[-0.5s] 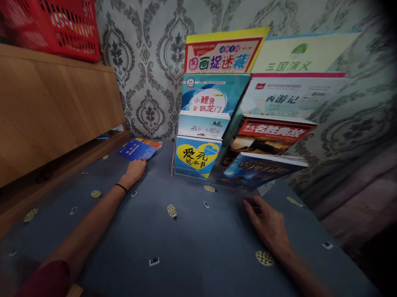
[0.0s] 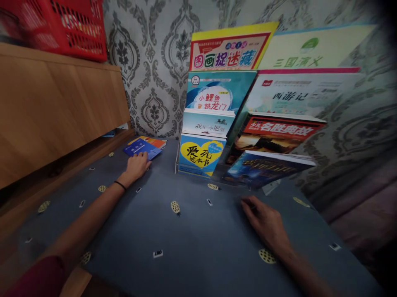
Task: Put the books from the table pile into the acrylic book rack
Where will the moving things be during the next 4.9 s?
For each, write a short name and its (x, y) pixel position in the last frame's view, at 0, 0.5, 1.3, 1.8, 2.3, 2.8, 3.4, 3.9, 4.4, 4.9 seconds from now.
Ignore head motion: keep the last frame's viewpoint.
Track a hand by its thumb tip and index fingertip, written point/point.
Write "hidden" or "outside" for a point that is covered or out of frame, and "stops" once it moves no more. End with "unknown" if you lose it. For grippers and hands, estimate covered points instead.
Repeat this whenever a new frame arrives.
thin blue booklet with white lettering: (141, 149) (140, 163) (182, 216) (183, 221) (176, 217) (179, 212) (179, 212) (181, 212) stops
left hand: (150, 163)/(145, 159) (148, 174)/(155, 168) (168, 196)/(169, 190) (166, 199)/(171, 189) (157, 192)/(166, 189) (154, 188)/(163, 184) (154, 187)/(163, 185) (145, 194)/(151, 196) (145, 200)/(153, 202) (154, 185)/(162, 186)
right hand: (240, 202)/(237, 203) (241, 203)/(237, 204) (194, 205)/(185, 198) (174, 189)/(164, 180) (171, 189)/(164, 181) (153, 208)/(148, 201) (148, 211)/(148, 197) (152, 205)/(151, 195) (163, 193)/(162, 184) (169, 189)/(168, 181)

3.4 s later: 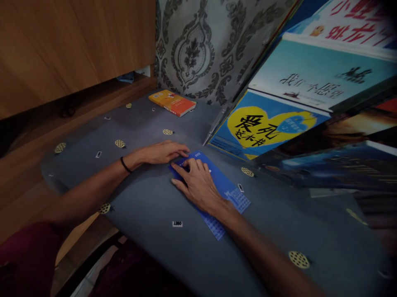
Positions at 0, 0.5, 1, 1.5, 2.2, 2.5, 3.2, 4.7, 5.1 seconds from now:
thin blue booklet with white lettering: (210, 191) (213, 192) (211, 193) (210, 192) (218, 192) (218, 192) (217, 194) (219, 221) (220, 220)
left hand: (180, 154)/(191, 154) (170, 160)/(175, 163) (169, 167)/(177, 171) (181, 153)/(190, 156) (181, 162)/(183, 165) (181, 164)/(185, 166) (186, 167)/(183, 168) (225, 183)/(228, 182) (221, 184)/(223, 182)
right hand: (171, 179)/(171, 164) (176, 174)/(174, 162) (189, 164)/(188, 153) (197, 161)/(196, 151) (193, 174)/(190, 162) (190, 173)/(192, 160) (234, 179)/(236, 169) (233, 183)/(236, 165) (229, 183)/(227, 175)

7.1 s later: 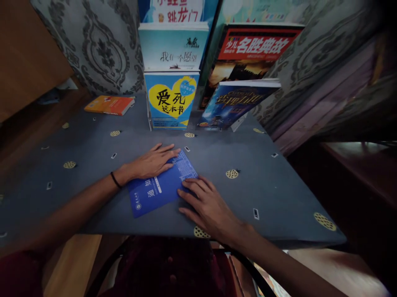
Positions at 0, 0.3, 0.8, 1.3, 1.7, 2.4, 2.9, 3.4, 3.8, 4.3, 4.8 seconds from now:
thin blue booklet with white lettering: (163, 184) (158, 186) (161, 184) (151, 172) (180, 162) (243, 139) (273, 76) (242, 98) (236, 101) stops
left hand: (173, 165)/(179, 157) (180, 211)/(190, 185) (159, 208)/(177, 200) (141, 172)/(155, 171) (141, 146)/(135, 121) (217, 124)/(202, 111) (235, 68)/(233, 78) (215, 92)/(216, 94) (209, 100)/(206, 94) stops
right hand: (180, 206)/(177, 191) (165, 168)/(162, 160) (158, 170)/(159, 159) (166, 170)/(165, 160) (195, 146)/(197, 150) (261, 132)/(249, 140) (290, 78)/(281, 85) (255, 102)/(250, 106) (248, 110)/(243, 112) (248, 111)/(245, 110) (246, 113)/(239, 111)

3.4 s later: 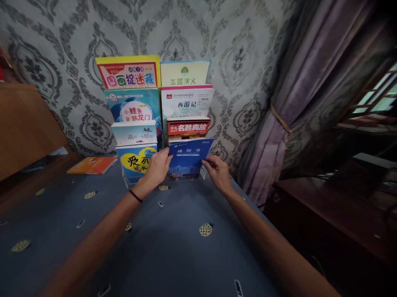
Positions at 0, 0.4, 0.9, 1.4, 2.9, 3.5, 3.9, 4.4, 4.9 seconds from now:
thin blue booklet with white lettering: (187, 160) (187, 161) (187, 161) (188, 162) (188, 164) (192, 164) (195, 163) stops
left hand: (170, 155)/(172, 156) (170, 160)/(168, 155) (171, 160)/(169, 157) (171, 161)/(168, 155) (171, 166)/(167, 156) (171, 168)/(169, 159) (161, 179)/(165, 168) (105, 183)/(105, 181) (104, 173)/(108, 170)
right hand: (202, 160)/(201, 162) (202, 164)/(200, 166) (204, 165)/(202, 163) (203, 165)/(199, 164) (204, 168)/(200, 165) (202, 169)/(199, 165) (203, 172)/(203, 167) (193, 190)/(192, 189) (191, 189)/(189, 190)

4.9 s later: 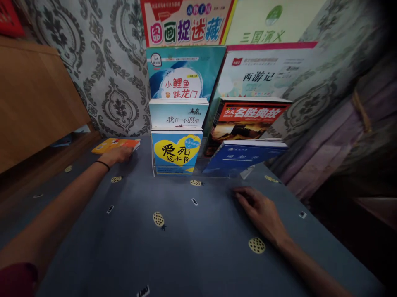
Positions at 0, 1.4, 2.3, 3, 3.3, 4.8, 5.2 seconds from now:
orange and yellow paperback book: (117, 146) (115, 172) (136, 222) (140, 234) (136, 236) (141, 237) (142, 235)
left hand: (127, 157)/(131, 155) (122, 156)/(121, 159) (132, 199)/(135, 186) (112, 201)/(124, 197) (113, 203)/(124, 199) (110, 193)/(123, 196) (109, 192)/(122, 194)
right hand: (237, 193)/(231, 192) (234, 196)/(229, 195) (210, 211)/(202, 209) (116, 264)/(104, 262) (91, 292)/(81, 275) (101, 260)/(97, 240) (105, 245)/(102, 225)

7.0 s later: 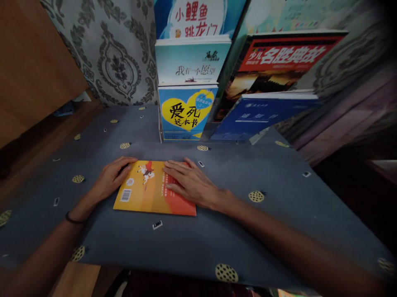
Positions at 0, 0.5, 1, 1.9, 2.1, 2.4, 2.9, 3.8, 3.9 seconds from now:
orange and yellow paperback book: (157, 187) (160, 186) (162, 185) (161, 186) (159, 186) (156, 186) (151, 192) (168, 201) (150, 207)
left hand: (131, 166)/(137, 162) (173, 173)/(177, 165) (188, 173)/(194, 170) (189, 219)/(197, 204) (176, 220)/(197, 213) (167, 218)/(175, 197) (148, 210)/(177, 202) (121, 212)/(142, 195) (109, 191)/(133, 177)
right hand: (164, 185)/(158, 171) (190, 171)/(180, 164) (203, 155)/(192, 150) (199, 158)/(186, 157) (191, 167)/(181, 167) (183, 176)/(176, 166) (181, 188)/(177, 175) (227, 199)/(194, 185) (195, 219)/(179, 187)

